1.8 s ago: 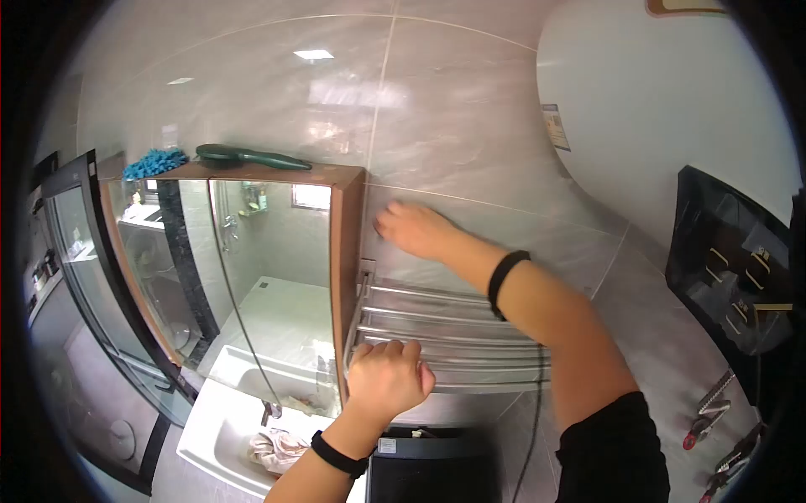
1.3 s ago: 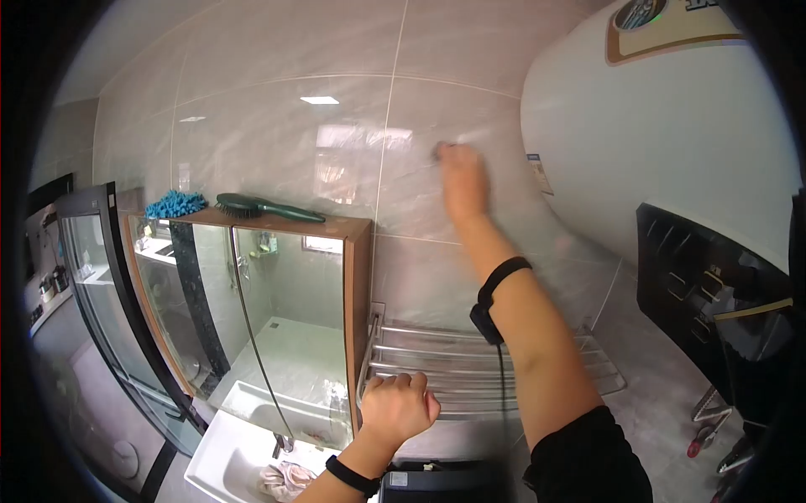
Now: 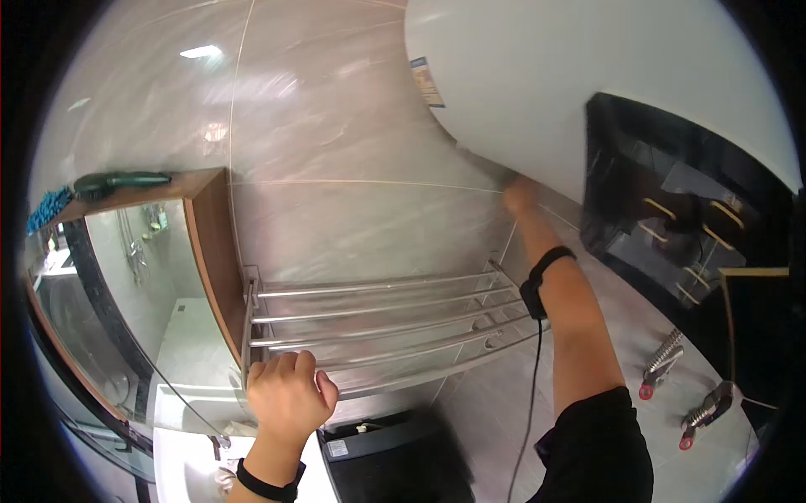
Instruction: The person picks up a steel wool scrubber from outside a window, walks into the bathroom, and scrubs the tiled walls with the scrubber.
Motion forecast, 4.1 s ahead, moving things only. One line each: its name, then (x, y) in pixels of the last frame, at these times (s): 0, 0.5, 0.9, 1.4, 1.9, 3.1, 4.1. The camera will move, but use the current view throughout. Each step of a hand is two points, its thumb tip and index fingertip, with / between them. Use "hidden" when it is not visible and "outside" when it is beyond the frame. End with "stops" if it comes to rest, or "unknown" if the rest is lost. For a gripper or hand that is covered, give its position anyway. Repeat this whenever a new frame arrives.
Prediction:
steel wool scrubber: hidden (514, 185) (508, 179) (500, 206) (496, 226) (498, 201) (525, 209)
right hand: (504, 190)/(520, 166) (503, 208)/(519, 184) (504, 196)/(514, 177) (482, 216)/(495, 207) (493, 242)/(499, 232) (488, 211)/(501, 188) (522, 227)/(524, 221)

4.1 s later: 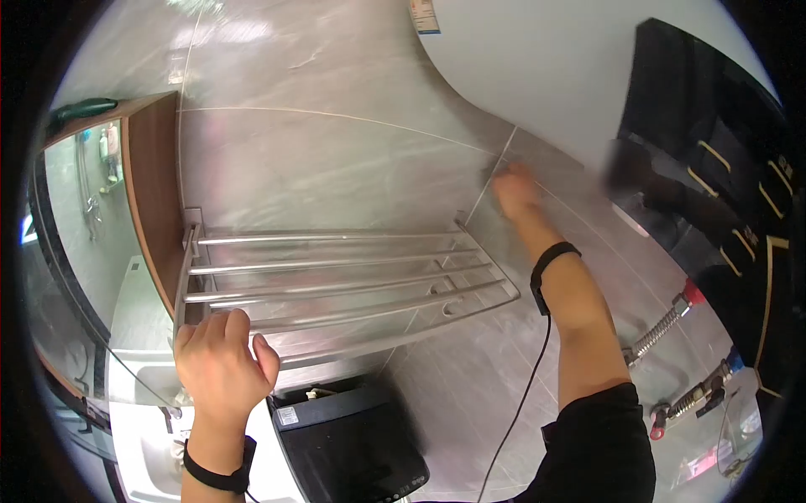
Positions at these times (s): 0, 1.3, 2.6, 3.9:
steel wool scrubber: (502, 169) (455, 244) (430, 149) (536, 205)
folding metal towel rack: (353, 289) (346, 174) (353, 176) (345, 174)
left hand: (254, 339)/(240, 336) (274, 93)/(278, 67) (266, 83)/(272, 39) unknown
right hand: (498, 186)/(500, 181) (451, 252)/(458, 243) (429, 164)/(429, 144) (535, 208)/(538, 193)

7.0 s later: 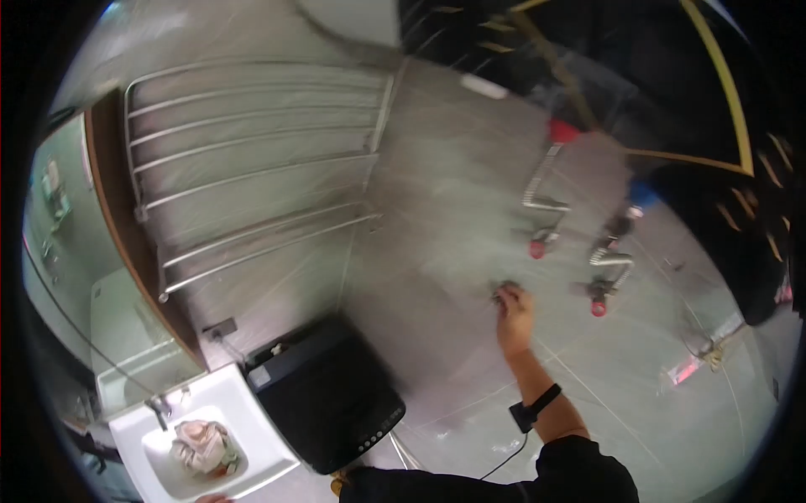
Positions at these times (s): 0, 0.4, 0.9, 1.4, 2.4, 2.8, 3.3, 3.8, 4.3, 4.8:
steel wool scrubber: (505, 293) (432, 384) (642, 320) (640, 278) hidden hidden (631, 304) hidden hidden hidden
left hand: (247, 495)/(245, 486) (443, 402)/(436, 374) (631, 331)/(643, 314) (635, 300)/(637, 298) (619, 323)/(623, 318) (647, 306)/(653, 301) (623, 327)/(627, 323) (642, 226)/(645, 216) (674, 220)/(674, 210) (691, 243)/(695, 236)
right hand: (503, 311)/(497, 297) (443, 388)/(440, 370) (659, 403)/(675, 394) (650, 407)/(674, 399) (641, 410)/(661, 397) (633, 416)/(649, 401) (626, 422)/(640, 407) stops

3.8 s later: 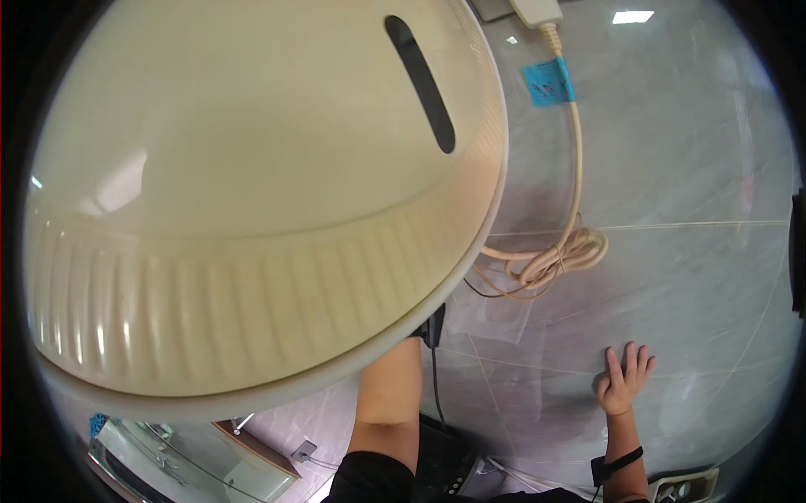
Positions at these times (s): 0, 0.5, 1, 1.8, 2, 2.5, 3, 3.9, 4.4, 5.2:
steel wool scrubber: hidden hidden hidden (472, 153) (433, 110) (488, 82) hidden hidden hidden (452, 312)
left hand: (388, 229)/(383, 221) (395, 198)/(391, 190) (421, 193)/(425, 179) (455, 163)/(468, 127) (443, 124)/(427, 83) (509, 117)/(476, 61) (431, 195)/(410, 165) (498, 133)/(500, 104) (434, 230)/(438, 212) (456, 320)/(452, 305)

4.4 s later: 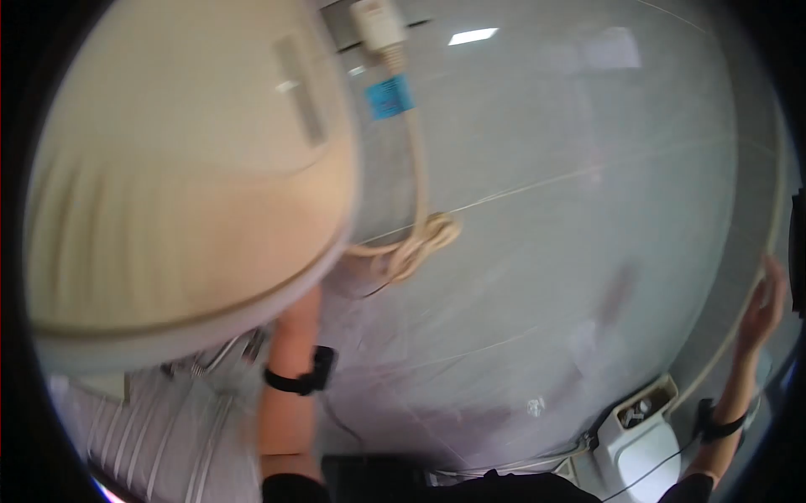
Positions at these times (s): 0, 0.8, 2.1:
steel wool scrubber: hidden (339, 335) (349, 397)
left hand: (304, 251)/(305, 233) (345, 341)/(337, 327) (346, 397)/(345, 392)
right hand: (765, 285)/(767, 264) (556, 251)/(565, 211) (531, 263)/(552, 215)

